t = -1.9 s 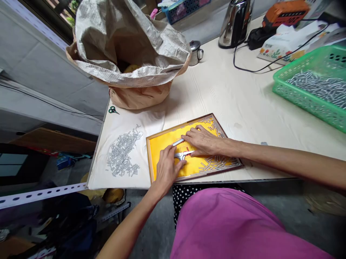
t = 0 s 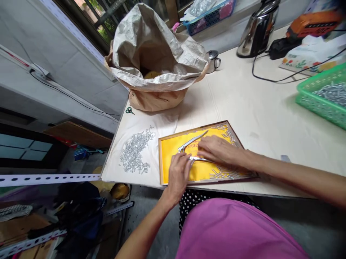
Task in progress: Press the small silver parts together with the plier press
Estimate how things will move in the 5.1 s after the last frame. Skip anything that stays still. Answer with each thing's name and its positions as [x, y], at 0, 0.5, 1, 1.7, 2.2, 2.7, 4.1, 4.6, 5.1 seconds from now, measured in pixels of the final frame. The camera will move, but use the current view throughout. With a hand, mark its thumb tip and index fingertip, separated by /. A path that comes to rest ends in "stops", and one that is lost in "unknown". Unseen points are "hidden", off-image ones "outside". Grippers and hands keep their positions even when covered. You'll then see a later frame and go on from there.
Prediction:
silver plier press: [188, 155] [194, 153] [192, 153] [189, 154] [189, 154] [189, 155] [197, 153] [185, 156] [189, 161]
small silver pin: hidden hidden [163, 138] [183, 161] [183, 162] [183, 162] hidden hidden hidden
left hand: [189, 160]/[191, 154] [152, 137]/[154, 138] [163, 140]/[163, 142] [185, 159]/[183, 162] [184, 161]/[183, 164] [183, 163]/[183, 166] [197, 157]/[196, 154] [204, 167]/[207, 166] [149, 141]/[153, 141]
right hand: [199, 152]/[201, 151] [208, 155]/[209, 160] [210, 156]/[209, 160] [205, 155]/[203, 158] [202, 152]/[203, 155] [198, 159]/[197, 144] [202, 153]/[203, 154] [202, 140]/[202, 142] [203, 144]/[209, 146]

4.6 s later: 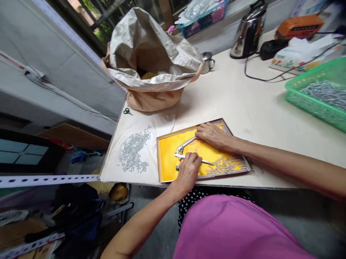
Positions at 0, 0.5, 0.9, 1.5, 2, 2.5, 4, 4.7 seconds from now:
silver plier press: [183, 154] [187, 158] [189, 154] stops
small silver pin: hidden hidden hidden [178, 150] [182, 157] stops
left hand: [202, 164]/[204, 163] [148, 140]/[151, 140] [149, 140]/[152, 142] [176, 150]/[175, 151] [181, 156]/[181, 158] [184, 157]/[182, 159] [186, 157]/[181, 161] [187, 159]/[182, 161]
right hand: [199, 138]/[200, 140] [200, 142]/[206, 144] [203, 136]/[208, 139] [199, 131]/[202, 133] [196, 129]/[199, 130] [195, 130]/[198, 131] [196, 130]/[198, 131] [199, 159]/[193, 136]

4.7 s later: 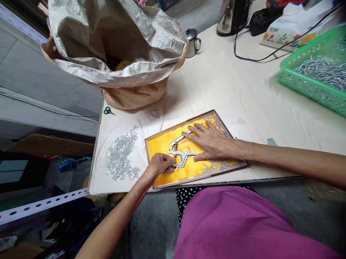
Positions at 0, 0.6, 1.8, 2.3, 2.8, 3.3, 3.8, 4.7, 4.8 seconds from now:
silver plier press: [181, 153] [182, 154] [182, 161] [182, 164] [177, 157] [175, 156] [175, 160] [186, 148] [186, 148]
small silver pin: [175, 161] [175, 162] [175, 168] [175, 171] hidden hidden hidden hidden hidden
left hand: [180, 161]/[175, 164] [179, 162]/[175, 165] [178, 169]/[171, 176] [175, 170]/[170, 179] [181, 158]/[173, 143] [180, 153]/[172, 147] [168, 144]/[168, 142] [134, 136]/[137, 136] [135, 137]/[138, 137]
right hand: [193, 158]/[184, 134] [191, 155]/[185, 136] [194, 142]/[191, 143] [194, 164]/[184, 146] [183, 154]/[175, 142] [183, 147]/[180, 145] [190, 156]/[188, 160] [202, 147]/[203, 149] [201, 148]/[203, 149]

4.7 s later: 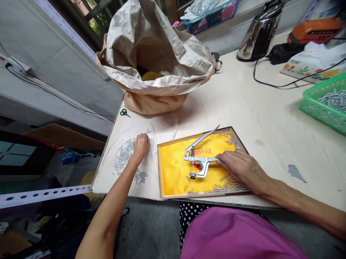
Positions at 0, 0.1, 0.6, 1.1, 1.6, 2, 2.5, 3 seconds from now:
small silver pin: hidden hidden hidden hidden [183, 154] [193, 167] [192, 170] [192, 171]
left hand: [147, 139]/[149, 139] [148, 141]/[149, 141] [147, 135]/[149, 134] [148, 132]/[151, 133] [181, 152]/[179, 152] [196, 166]/[192, 168] [194, 170]/[192, 174] [194, 171]/[192, 174]
right hand: [219, 161]/[219, 163] [218, 162]/[218, 164] [219, 164]/[219, 166] [217, 164]/[218, 167] [219, 162]/[216, 165] [219, 162]/[216, 165] [216, 162]/[215, 165] [207, 164]/[203, 142]

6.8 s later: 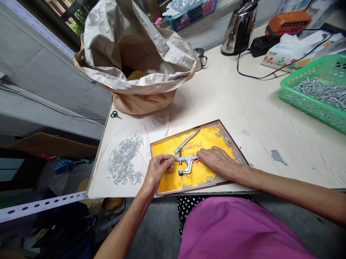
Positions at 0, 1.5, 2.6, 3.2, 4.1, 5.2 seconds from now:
silver plier press: [187, 158] [185, 157] [186, 156] [190, 152] [192, 152] [185, 155]
small silver pin: [174, 158] [180, 167] hidden hidden hidden hidden
left hand: [176, 160]/[173, 159] [185, 166]/[182, 169] [188, 164]/[180, 148] [191, 155]/[189, 151] [203, 162]/[202, 160] [139, 149]/[141, 150]
right hand: [204, 159]/[200, 161] [195, 158]/[185, 135] [193, 155]/[194, 145] [196, 150]/[196, 151] [196, 137]/[201, 137] [182, 138]/[188, 134]

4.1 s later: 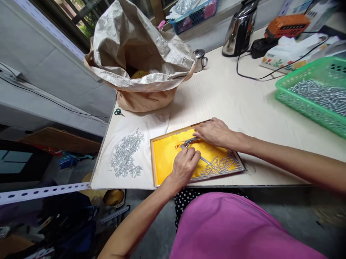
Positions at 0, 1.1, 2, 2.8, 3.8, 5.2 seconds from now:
silver plier press: [189, 147] [183, 150] [180, 147] [179, 147] [179, 146] [176, 140]
left hand: [199, 156]/[199, 154] [140, 143]/[142, 144] [143, 142]/[146, 142] [176, 152]/[173, 156] [179, 153]/[175, 157] [185, 145]/[185, 140]
right hand: [193, 133]/[199, 133] [181, 134]/[187, 131] [196, 143]/[193, 145] [192, 143]/[191, 145] [188, 143]/[178, 126] [185, 143]/[184, 133]

